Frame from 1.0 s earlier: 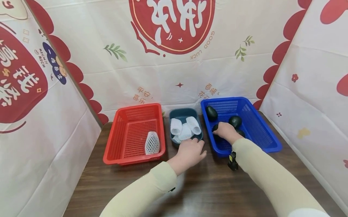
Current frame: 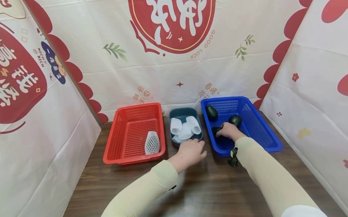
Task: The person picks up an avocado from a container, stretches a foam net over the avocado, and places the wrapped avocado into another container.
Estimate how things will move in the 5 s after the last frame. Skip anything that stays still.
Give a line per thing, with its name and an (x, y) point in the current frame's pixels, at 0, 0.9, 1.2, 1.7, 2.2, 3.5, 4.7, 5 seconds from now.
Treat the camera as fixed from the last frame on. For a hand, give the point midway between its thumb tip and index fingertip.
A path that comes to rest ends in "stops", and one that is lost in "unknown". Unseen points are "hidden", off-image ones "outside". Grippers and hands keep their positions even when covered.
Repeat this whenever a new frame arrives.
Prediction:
dark green avocado: (217, 131) (221, 129) (219, 130) (206, 138) (199, 143) (189, 149) (189, 153) (189, 153)
left hand: (210, 148) (207, 139) (207, 139) (201, 141) (197, 144) (186, 151) stops
right hand: (224, 131) (228, 126) (226, 127) (215, 136) (207, 141) (203, 149) stops

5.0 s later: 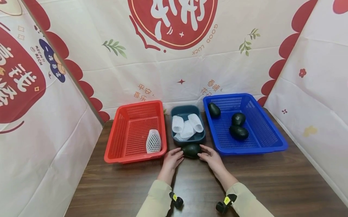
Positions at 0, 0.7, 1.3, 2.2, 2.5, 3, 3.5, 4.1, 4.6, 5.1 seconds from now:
white foam net sleeve: (178, 124) (178, 124) (178, 124) (178, 124) (178, 124) (178, 124) (178, 124) (180, 124) (183, 127) (182, 131)
left hand: (187, 150) (187, 151) (187, 152) (192, 153) (192, 145) (185, 138) (181, 132) (181, 133) (183, 133) (185, 134)
right hand: (205, 149) (206, 151) (208, 152) (202, 153) (196, 144) (191, 136) (185, 135) (190, 130) (195, 124) (197, 126)

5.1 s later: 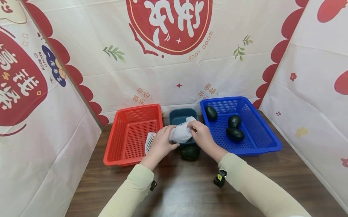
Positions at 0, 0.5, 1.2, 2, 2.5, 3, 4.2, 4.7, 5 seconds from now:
dark green avocado: (190, 153) (190, 153) (190, 153) (188, 153) (188, 154) (188, 156) (198, 140) (190, 140) (187, 141)
white foam net sleeve: (180, 133) (182, 139) (179, 143) (173, 145) (172, 146) stops
left hand: (183, 135) (187, 140) (185, 143) (178, 145) stops
right hand: (194, 127) (192, 133) (197, 134) (196, 152) (195, 154) (194, 156) (205, 136) (198, 136) (193, 139)

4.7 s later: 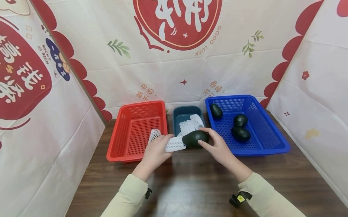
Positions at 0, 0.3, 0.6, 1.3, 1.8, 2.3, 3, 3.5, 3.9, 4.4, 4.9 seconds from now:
dark green avocado: (196, 139) (192, 141) (191, 142) (187, 144) (185, 144) (183, 146) (182, 148) (182, 148) (183, 147) (184, 146) (187, 140)
white foam net sleeve: (175, 143) (175, 144) (175, 144) (177, 146) (176, 146) (178, 147) (180, 148) (182, 149) (183, 147) (183, 146) (180, 139)
left hand: (180, 144) (180, 144) (181, 144) (186, 145) (187, 146) (188, 145) stops
right hand: (204, 135) (199, 138) (197, 139) (195, 141) (196, 143) (194, 146) (191, 148) (191, 148) (191, 144) (191, 144) (195, 138)

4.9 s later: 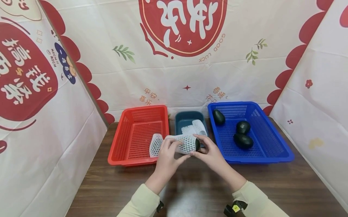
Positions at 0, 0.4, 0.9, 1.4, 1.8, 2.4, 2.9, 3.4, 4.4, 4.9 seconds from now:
dark green avocado: (189, 145) (190, 142) (187, 142) (183, 140) (184, 140) (183, 138) (182, 138) (184, 139) (193, 140) (191, 140)
white foam net sleeve: (182, 144) (182, 140) (181, 137) (180, 134) (181, 134) (182, 134) (180, 133) (183, 133) (193, 134) (190, 134)
left hand: (192, 150) (191, 150) (189, 143) (185, 138) (187, 138) (188, 138) (185, 137) (183, 135) (189, 141) (188, 142)

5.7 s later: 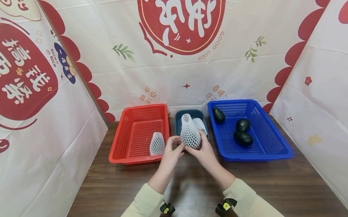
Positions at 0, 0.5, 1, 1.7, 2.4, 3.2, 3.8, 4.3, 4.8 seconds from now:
dark green avocado: (190, 137) (176, 142) (163, 145) (144, 144) (142, 148) (144, 148) (143, 148) stops
white foam net sleeve: (189, 132) (175, 137) (163, 139) (144, 139) (142, 144) (144, 145) (143, 145) stops
left hand: (187, 139) (181, 136) (169, 140) (149, 141) (148, 148) (151, 150) (147, 146) (147, 138) (170, 128)
right hand: (196, 137) (185, 144) (177, 148) (169, 160) (170, 160) (169, 161) (169, 160) (172, 159) (195, 145)

